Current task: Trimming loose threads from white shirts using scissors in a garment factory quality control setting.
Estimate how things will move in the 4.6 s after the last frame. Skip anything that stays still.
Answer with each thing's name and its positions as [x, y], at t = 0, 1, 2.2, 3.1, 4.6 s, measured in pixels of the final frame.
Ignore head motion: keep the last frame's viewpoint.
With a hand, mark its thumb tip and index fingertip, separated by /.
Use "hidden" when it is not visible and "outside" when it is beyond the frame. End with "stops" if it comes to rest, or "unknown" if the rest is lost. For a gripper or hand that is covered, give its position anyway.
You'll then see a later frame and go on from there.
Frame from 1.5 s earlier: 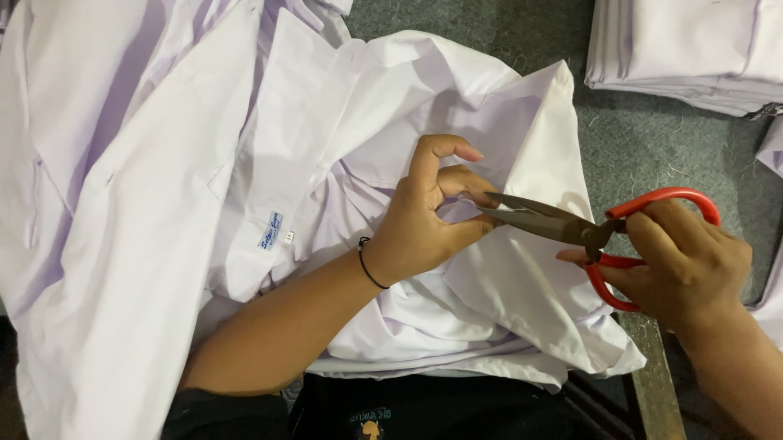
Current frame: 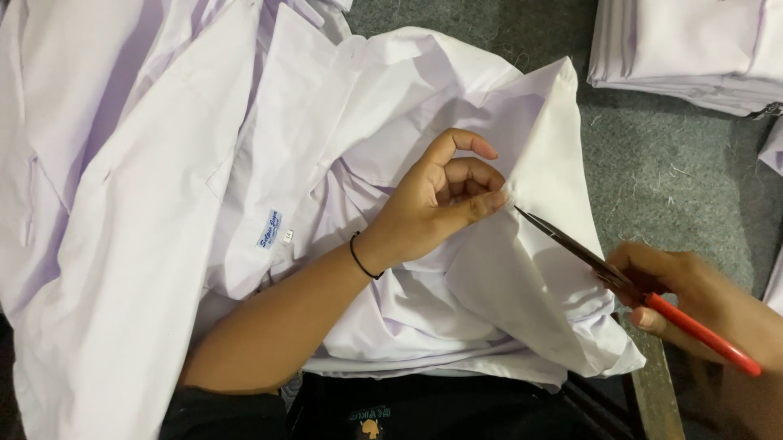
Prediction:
red-handled scissors: [615, 279] [599, 270] [600, 268] [633, 259] [609, 235]
left hand: [498, 199]/[492, 165] [496, 194]/[487, 169] [511, 221]/[499, 172] [507, 220]/[503, 192] [490, 211]/[493, 174]
right hand: [631, 316]/[611, 295] [622, 297]/[601, 297] [635, 295]/[577, 292] [623, 307]/[628, 246] [574, 258]/[654, 235]

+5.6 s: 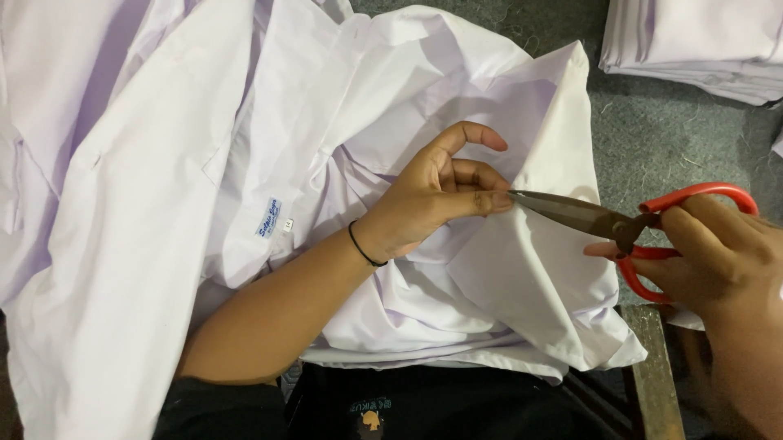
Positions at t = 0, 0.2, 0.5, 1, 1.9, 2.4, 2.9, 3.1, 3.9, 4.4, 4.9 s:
red-handled scissors: [625, 230] [641, 223] [670, 199] [688, 172] [670, 165] [678, 165] stops
left hand: [500, 200]/[502, 152] [503, 196]/[507, 159] [507, 198]/[512, 162] [514, 212]/[519, 165] [516, 215]/[516, 216] [510, 222]/[523, 221] [518, 221]/[527, 215] [526, 211]/[530, 216] [517, 203]/[526, 212] [519, 202]/[530, 212] [509, 196]/[522, 198]
right hand: [585, 242]/[680, 248] [593, 243]/[666, 212] [618, 235]/[689, 197] [644, 195]/[713, 183] [664, 204]/[694, 170] [667, 203]/[704, 175] [547, 264]/[574, 232] [517, 242]/[555, 220] [516, 208]/[526, 210] stops

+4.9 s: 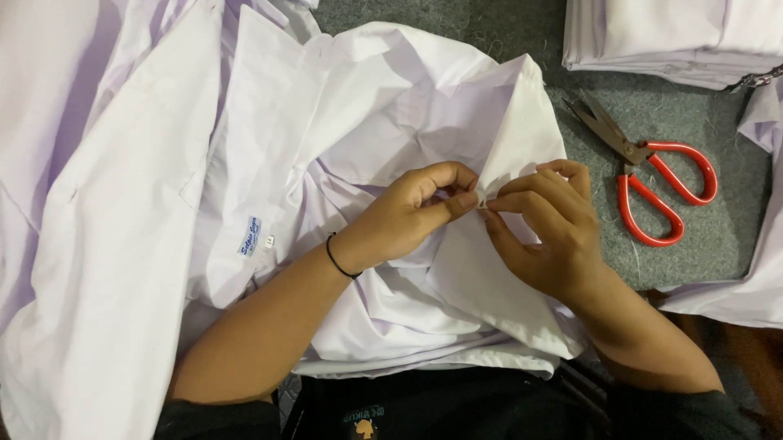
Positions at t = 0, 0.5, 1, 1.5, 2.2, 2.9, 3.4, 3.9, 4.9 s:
red-handled scissors: [635, 154] [635, 154] [635, 154] [634, 157] [651, 267] [591, 297] [589, 297] [593, 298] [575, 295]
left hand: [477, 197]/[490, 199] [473, 204]/[492, 205] [477, 202]/[494, 209] [478, 209]/[486, 214] [487, 214]/[499, 211] [485, 214]/[492, 212] [486, 214]/[487, 213] [485, 213]/[488, 212] [486, 207]/[493, 201]
right hand: [486, 206]/[492, 206] [482, 207]/[487, 210] [478, 210]/[483, 213] [637, 187]/[661, 154] [666, 316]/[618, 259] [695, 338]/[555, 321] [687, 340]/[555, 314] [691, 341]/[563, 310] [664, 343]/[539, 291]

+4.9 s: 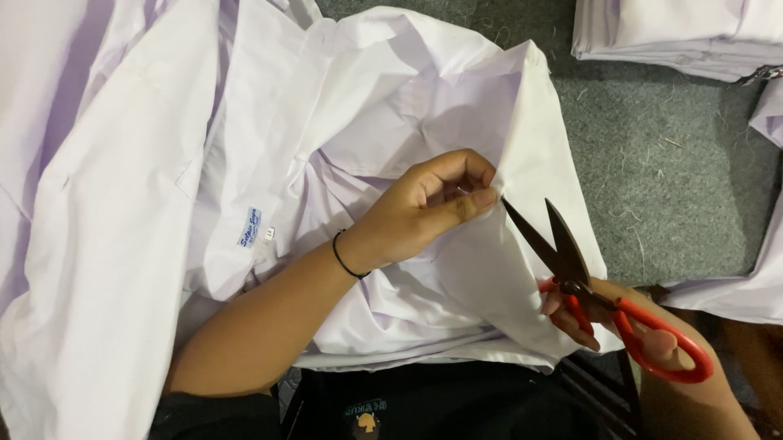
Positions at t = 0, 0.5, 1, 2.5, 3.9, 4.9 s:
red-handled scissors: [577, 290] [564, 285] [606, 251] [585, 246] [659, 154] [680, 171]
white collared shirt: [319, 196] [320, 195] [316, 196] [319, 198] [335, 199] [356, 247]
left hand: [488, 199]/[495, 193] [490, 195]/[490, 198] [498, 215]/[497, 212] [494, 227]/[480, 199] [489, 186]/[485, 188] [506, 229]/[511, 212]
right hand: [668, 340]/[541, 285] [661, 325]/[531, 313] [692, 306]/[564, 278] [553, 279]/[621, 251] [653, 189]/[688, 167] [674, 210]/[706, 192]

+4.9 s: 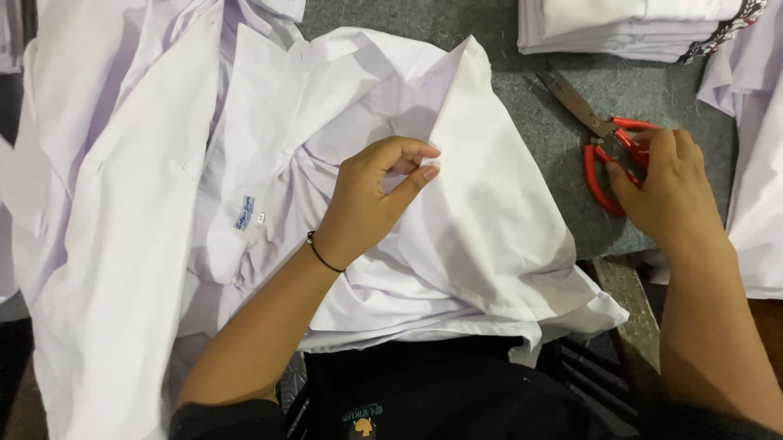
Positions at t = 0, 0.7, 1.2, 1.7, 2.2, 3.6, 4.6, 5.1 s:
red-handled scissors: [604, 130] [602, 183] [550, 205] [534, 201] [532, 196] [504, 181] [618, 143] [611, 150]
white collared shirt: [310, 189] [318, 222] [316, 229] [314, 235] [312, 230] [310, 222] [316, 219] [310, 222]
left hand: [432, 170]/[435, 156] [418, 178]/[418, 182] [425, 188]/[425, 188] [416, 189]/[417, 194] [402, 188]/[429, 191] [391, 160]/[412, 179] [423, 210]/[402, 199] [450, 426]/[475, 404]
right hand: [614, 169]/[641, 151] [611, 218]/[634, 179] [545, 235]/[573, 197] [534, 225]/[561, 192] [533, 221]/[560, 189] [520, 206]/[532, 172] [621, 174]/[647, 154] [620, 187]/[647, 150]

